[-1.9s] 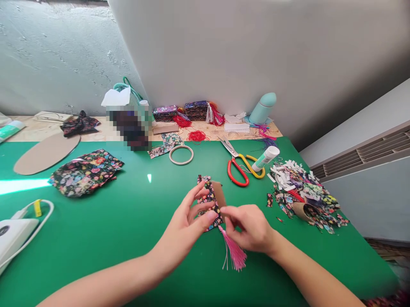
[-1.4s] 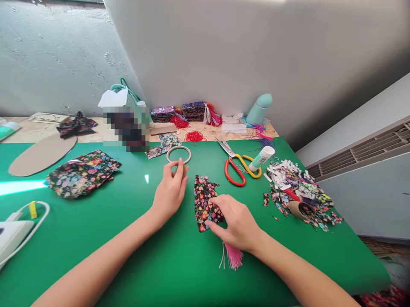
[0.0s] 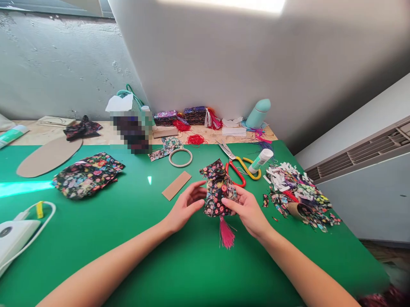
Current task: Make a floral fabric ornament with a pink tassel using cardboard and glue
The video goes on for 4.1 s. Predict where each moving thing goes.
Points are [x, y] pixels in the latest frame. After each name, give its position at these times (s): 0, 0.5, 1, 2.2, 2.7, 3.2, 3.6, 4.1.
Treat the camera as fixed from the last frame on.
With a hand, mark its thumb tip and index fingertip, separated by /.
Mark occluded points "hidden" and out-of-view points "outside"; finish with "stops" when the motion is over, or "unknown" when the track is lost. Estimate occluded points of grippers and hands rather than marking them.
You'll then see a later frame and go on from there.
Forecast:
floral fabric ornament with pink tassel: [218, 193] [217, 198] [216, 202] [214, 198] [214, 198] [214, 199] [214, 204] [213, 206]
left hand: [205, 200]/[207, 184] [209, 212]/[212, 206] [209, 207]/[210, 205] [209, 202]/[213, 194] [208, 202]/[213, 194] [210, 204]/[214, 197] [208, 200]/[206, 203] [207, 200]/[204, 205]
right hand: [222, 199]/[219, 189] [221, 196]/[216, 194] [218, 206]/[216, 196] [220, 201]/[218, 200] [220, 201]/[218, 199] [220, 200]/[219, 202] [217, 202]/[214, 196] [217, 202]/[212, 197]

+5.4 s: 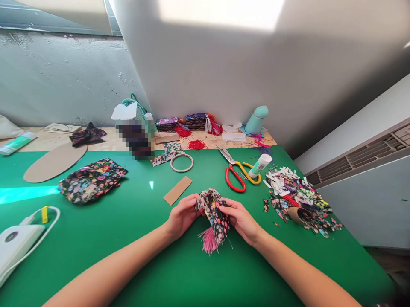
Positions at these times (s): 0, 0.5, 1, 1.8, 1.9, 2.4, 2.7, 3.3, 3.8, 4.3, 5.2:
floral fabric ornament with pink tassel: [215, 217] [215, 217] [217, 218] [223, 229] [219, 233] [211, 231] [212, 230] [212, 231] [215, 230] stops
left hand: [200, 200]/[203, 205] [202, 202]/[199, 207] [203, 204]/[200, 210] [209, 212]/[208, 191] [208, 209]/[207, 191] [206, 210]/[210, 204] [204, 207]/[209, 200] [203, 206]/[212, 203] [208, 212]/[219, 203] [206, 215]/[217, 212] [206, 212]/[216, 204]
right hand: [217, 207]/[211, 205] [217, 208]/[211, 207] [218, 209]/[212, 207] [215, 226]/[213, 243] [214, 231]/[214, 244] [217, 221]/[216, 219] [221, 220]/[217, 215] [219, 205]/[219, 208] [221, 207]/[218, 204] [221, 205]/[215, 203] [222, 204]/[219, 205]

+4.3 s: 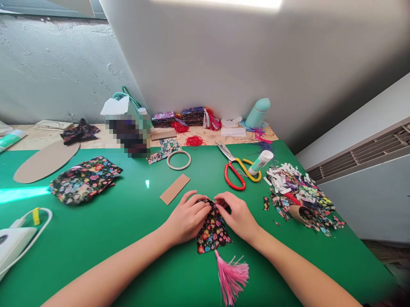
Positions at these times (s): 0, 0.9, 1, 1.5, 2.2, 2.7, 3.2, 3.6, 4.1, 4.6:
green and white glue stick: [261, 162] [261, 162] [261, 162] [261, 162] [261, 161] [266, 160] [271, 160] [230, 185] [215, 194] [214, 194]
left hand: [203, 214]/[215, 211] [204, 212]/[214, 203] [204, 212]/[213, 204] [205, 213]/[215, 206] stops
right hand: [219, 204]/[213, 202] [220, 203]/[217, 204] [220, 203]/[216, 205] [218, 207]/[214, 207] [251, 165]/[257, 160] [255, 161]/[259, 160] [261, 162]/[261, 159] [228, 193]/[226, 182] [217, 201]/[209, 190] [217, 202]/[209, 191]

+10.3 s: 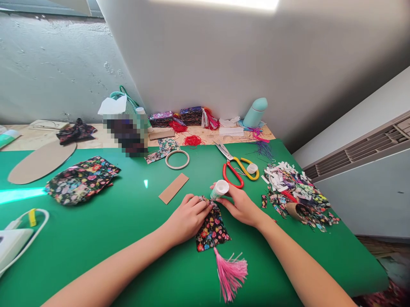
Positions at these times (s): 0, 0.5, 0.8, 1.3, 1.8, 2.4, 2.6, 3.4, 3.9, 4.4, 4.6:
green and white glue stick: [219, 190] [216, 195] [216, 196] [217, 194] [225, 184] [219, 189] [217, 193] [219, 194] [225, 187] [277, 158] [273, 159]
right hand: [219, 198]/[213, 190] [218, 198]/[208, 188] [217, 199]/[207, 189] [216, 201]/[209, 191] [220, 190]/[221, 179] [216, 199]/[212, 189] [216, 201]/[210, 190] [218, 200]/[211, 188] [222, 194]/[219, 179] [268, 161]/[273, 156] [264, 161]/[269, 159]

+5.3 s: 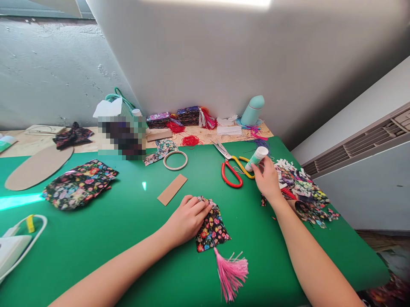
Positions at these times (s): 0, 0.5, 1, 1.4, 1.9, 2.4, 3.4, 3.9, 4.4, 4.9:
brown cardboard strip: [172, 190] [172, 190] [172, 190] [176, 184] [178, 186] [192, 206] [223, 196] [223, 197] [221, 201] [223, 196]
left hand: [205, 214]/[214, 207] [204, 214]/[214, 207] [204, 213]/[214, 208] [182, 193]/[185, 181] [177, 189]/[180, 192] [191, 209]/[194, 212] [205, 214]/[208, 210] [201, 210]/[205, 208] [206, 217]/[214, 212] [204, 213]/[213, 205]
right hand: [253, 164]/[255, 158] [252, 165]/[255, 157] [251, 166]/[261, 154] [259, 171]/[288, 153] [236, 190]/[247, 174] [224, 202]/[217, 193] [226, 199]/[216, 185] [225, 200]/[215, 187] [224, 202]/[213, 190] [225, 198]/[217, 186]

